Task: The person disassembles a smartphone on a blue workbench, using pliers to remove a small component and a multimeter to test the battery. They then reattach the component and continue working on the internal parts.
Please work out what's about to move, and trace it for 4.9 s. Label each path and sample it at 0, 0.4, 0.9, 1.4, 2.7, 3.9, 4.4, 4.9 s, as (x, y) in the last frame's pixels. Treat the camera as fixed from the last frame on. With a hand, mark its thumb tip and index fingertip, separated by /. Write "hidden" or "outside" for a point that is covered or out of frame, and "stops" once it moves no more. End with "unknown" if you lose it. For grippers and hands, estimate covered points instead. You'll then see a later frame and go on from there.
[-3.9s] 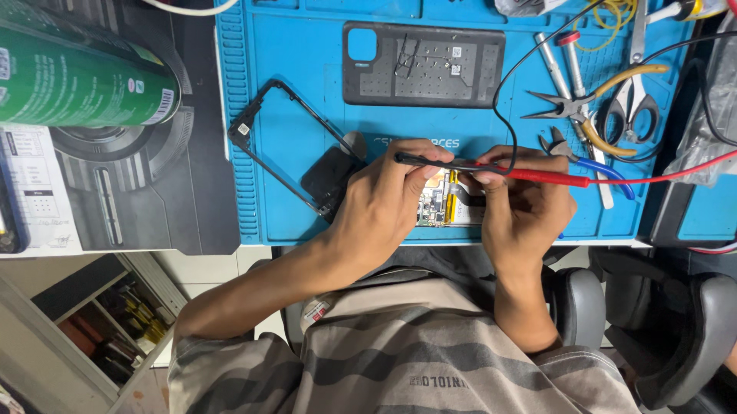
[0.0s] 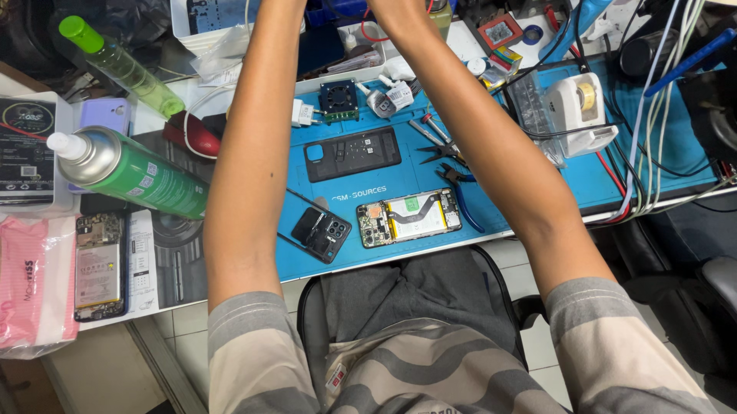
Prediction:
red multimeter probe: hidden hidden (409, 168) (411, 184) stops
black multimeter probe: hidden hidden (313, 160) (326, 180) (333, 185) stops

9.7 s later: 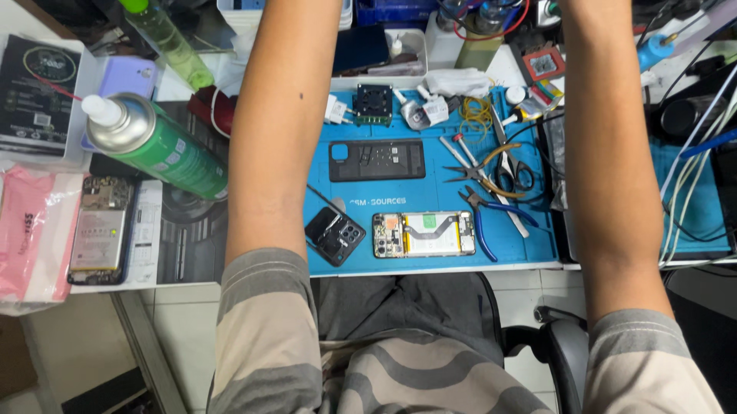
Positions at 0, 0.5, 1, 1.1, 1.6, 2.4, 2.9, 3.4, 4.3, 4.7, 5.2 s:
opened smartphone with exposed battery: (424, 235) (424, 235) (424, 235) (424, 235) (409, 240) (408, 241) (406, 241) (416, 234) (406, 226) (402, 211) (404, 200)
small black speaker module: (466, 233) (466, 233) hidden hidden hidden hidden hidden hidden (442, 316) (437, 296) (438, 286)

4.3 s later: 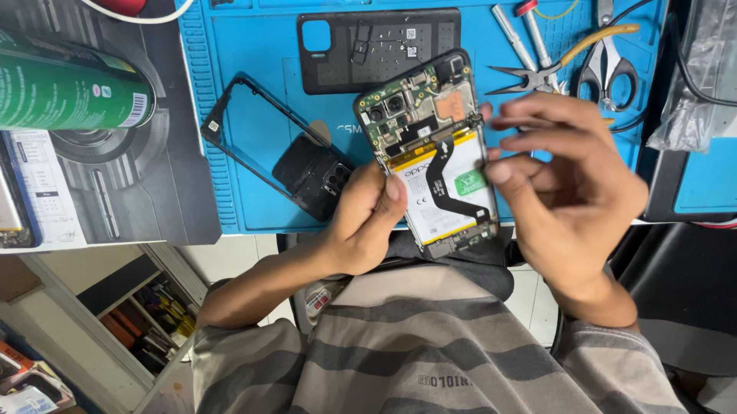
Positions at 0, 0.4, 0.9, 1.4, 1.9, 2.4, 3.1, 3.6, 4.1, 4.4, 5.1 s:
opened smartphone with exposed battery: (431, 156) (426, 141) (430, 141) (389, 137) (371, 132) (376, 139) (358, 187) (373, 220) (373, 229) (348, 218) (345, 186)
small black speaker module: (462, 240) (460, 219) (464, 214) (469, 207) (459, 193) (467, 189) (459, 172) (449, 165) (438, 166) stops
left hand: (400, 188)/(422, 169) (392, 175)/(429, 152) (417, 204)/(411, 97) (351, 189)/(414, 91) (336, 211)/(386, 86) (426, 206)/(392, 99) (430, 203)/(397, 143) (427, 203)/(407, 206) (425, 207)/(398, 215) (414, 202)/(370, 190) (412, 203)/(381, 144)
right hand: (491, 162)/(507, 148) (436, 202)/(457, 172) (423, 204)/(436, 179) (476, 169)/(503, 156) (471, 179)/(493, 172) (475, 187)/(501, 173) (455, 190)/(470, 174) (444, 187)/(461, 166) (444, 176)/(454, 164) (435, 188)/(450, 175) (443, 201)/(467, 184)

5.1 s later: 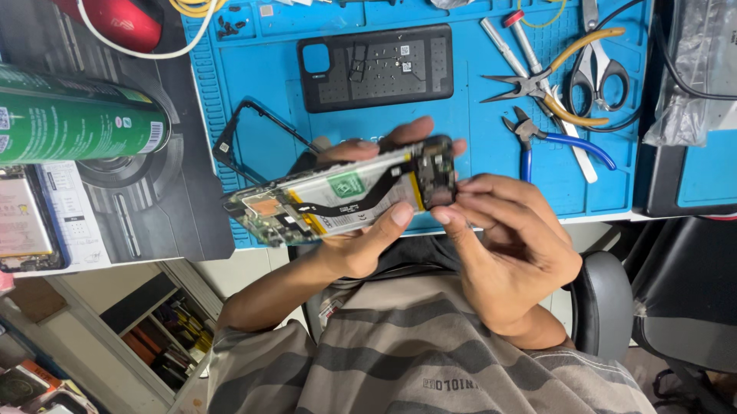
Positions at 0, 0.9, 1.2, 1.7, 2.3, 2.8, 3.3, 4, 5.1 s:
opened smartphone with exposed battery: (346, 194) (402, 244) (408, 243) (395, 237) (391, 236) (386, 229) (377, 228) (320, 235) (267, 239)
small black speaker module: (439, 173) hidden hidden hidden (441, 166) (439, 162) (449, 164) (464, 122) (454, 223)
left hand: (412, 209)/(378, 154) (430, 209)/(430, 180) (427, 206)/(434, 180) (425, 199)/(421, 169) (430, 195)/(419, 173) (430, 195)/(417, 172) (434, 198)/(407, 171) (387, 245)/(350, 194) (344, 250)/(266, 129)
right hand: (443, 206)/(466, 188) (440, 188)/(464, 153) (433, 188)/(458, 150) (425, 186)/(447, 154) (430, 187)/(455, 156) (423, 186)/(449, 156) (444, 184)/(460, 151) (480, 134)/(468, 109) (478, 228)/(466, 186)

